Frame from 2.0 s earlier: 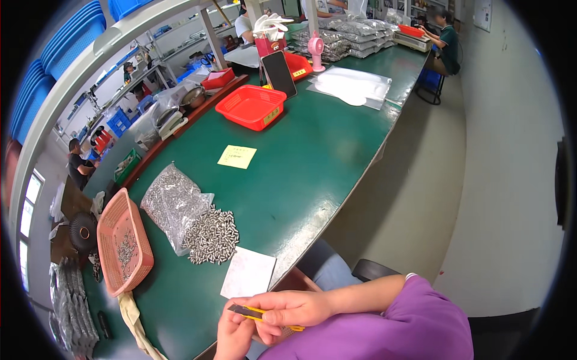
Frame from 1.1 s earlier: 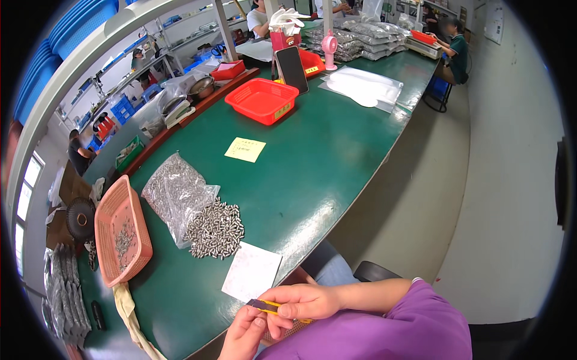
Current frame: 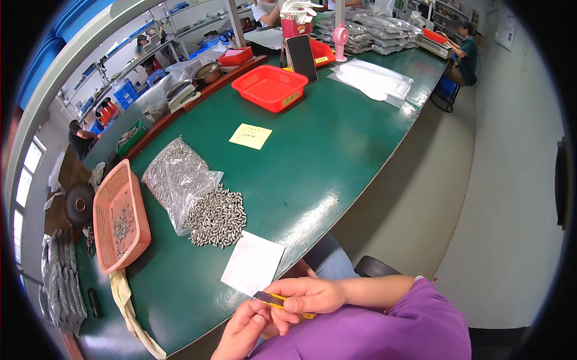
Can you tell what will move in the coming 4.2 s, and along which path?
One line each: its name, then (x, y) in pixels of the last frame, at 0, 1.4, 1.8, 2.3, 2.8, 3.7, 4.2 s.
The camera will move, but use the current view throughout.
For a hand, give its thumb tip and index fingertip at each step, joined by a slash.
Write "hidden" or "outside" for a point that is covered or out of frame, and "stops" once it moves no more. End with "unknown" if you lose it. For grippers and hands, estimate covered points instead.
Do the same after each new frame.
yellow utility knife: (281, 302) (284, 291) (280, 291) (275, 290) (270, 289) (289, 281) hidden
left hand: (257, 316)/(267, 297) (247, 293)/(243, 289) (244, 294)/(241, 289) (245, 294)/(241, 291) (253, 301)/(250, 297) (213, 254)/(209, 252) (246, 294)/(241, 292)
right hand: (286, 303)/(250, 303) (294, 298)/(270, 276) (285, 299)/(262, 285) (283, 302)/(258, 286) (285, 295)/(260, 281) (293, 288)/(272, 270) (285, 301)/(262, 286)

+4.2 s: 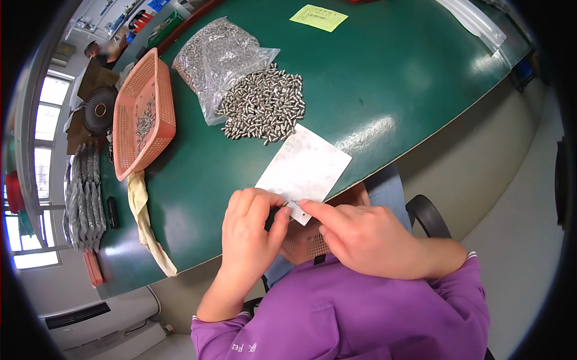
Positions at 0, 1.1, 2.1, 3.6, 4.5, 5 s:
left hand: (282, 209)/(277, 207) (288, 219)/(283, 212) (282, 209)/(277, 211) (268, 148)/(265, 144) (281, 205)/(277, 204) (290, 215)/(285, 210)
right hand: (329, 230)/(306, 204) (340, 225)/(320, 195) (327, 229)/(305, 204) (347, 223)/(328, 192) (326, 229)/(303, 202) (344, 221)/(325, 191)

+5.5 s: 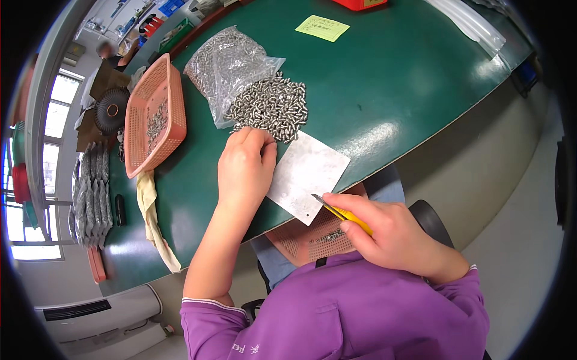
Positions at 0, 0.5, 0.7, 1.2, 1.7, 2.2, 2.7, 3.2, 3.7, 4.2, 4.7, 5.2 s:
yellow utility knife: (343, 214) (324, 215) hidden hidden hidden (342, 212) (340, 211) (327, 215) (333, 212) (338, 208) (344, 204) (341, 209)
left hand: (269, 145)/(265, 142) (285, 207)/(281, 206) (286, 208)/(282, 208) (287, 210)/(283, 209) (290, 211)/(284, 210) (269, 153)/(266, 148) (267, 185)/(267, 174) (289, 208)/(286, 201) (286, 212)/(283, 206) (289, 213)/(286, 209) (275, 192)/(273, 185) (260, 151)/(256, 151)
right hand: (346, 225)/(329, 196) (330, 227)/(314, 201) (330, 228)/(308, 204) (331, 232)/(307, 206) (334, 232)/(308, 207) (346, 221)/(328, 192) (344, 220)/(327, 191) (332, 225)/(314, 197) (330, 231)/(308, 206) (329, 230)/(306, 206) (344, 213)/(326, 183) (344, 218)/(326, 190)

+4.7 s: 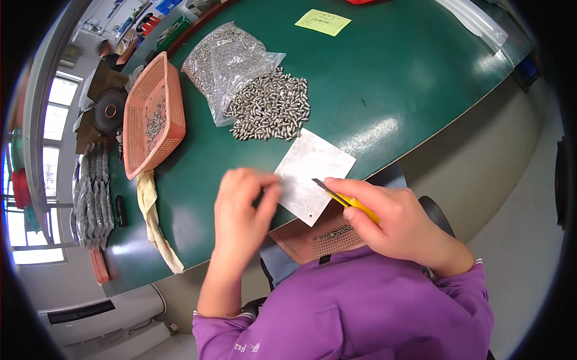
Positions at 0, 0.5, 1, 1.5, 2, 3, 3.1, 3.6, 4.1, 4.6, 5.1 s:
yellow utility knife: (349, 202) (346, 207) (346, 206) (347, 205) (347, 204) hidden hidden hidden (349, 209) (351, 211) (329, 214)
left hand: (277, 191)/(275, 183) (261, 148)/(257, 148) (291, 207)/(285, 207) (291, 208)/(286, 208) (290, 210)/(288, 202) (289, 207)/(285, 207) (289, 208)/(285, 207) (293, 209)/(287, 210) (272, 172)/(269, 169) (267, 153)/(264, 151) (287, 205)/(285, 200)
right hand: (349, 212)/(331, 181) (349, 217)/(330, 188) (330, 227)/(315, 203) (333, 229)/(309, 204) (347, 216)/(329, 187) (335, 227)/(313, 204) (334, 229)/(311, 205) (337, 231)/(310, 207) (352, 217)/(334, 188) (353, 220)/(335, 191) (334, 224)/(317, 200)

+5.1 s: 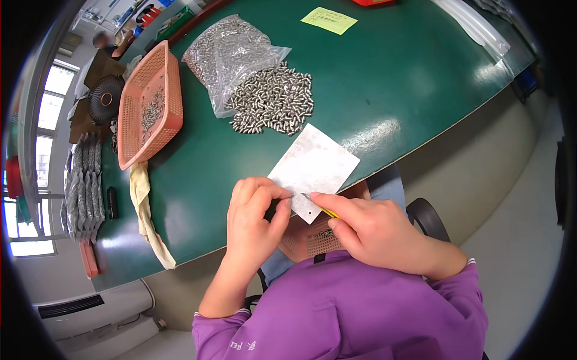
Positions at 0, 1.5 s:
yellow utility knife: (329, 212) (357, 208)
left hand: (285, 201)/(284, 196) (257, 133)/(251, 133)
right hand: (334, 222)/(318, 197) (357, 219)/(342, 189)

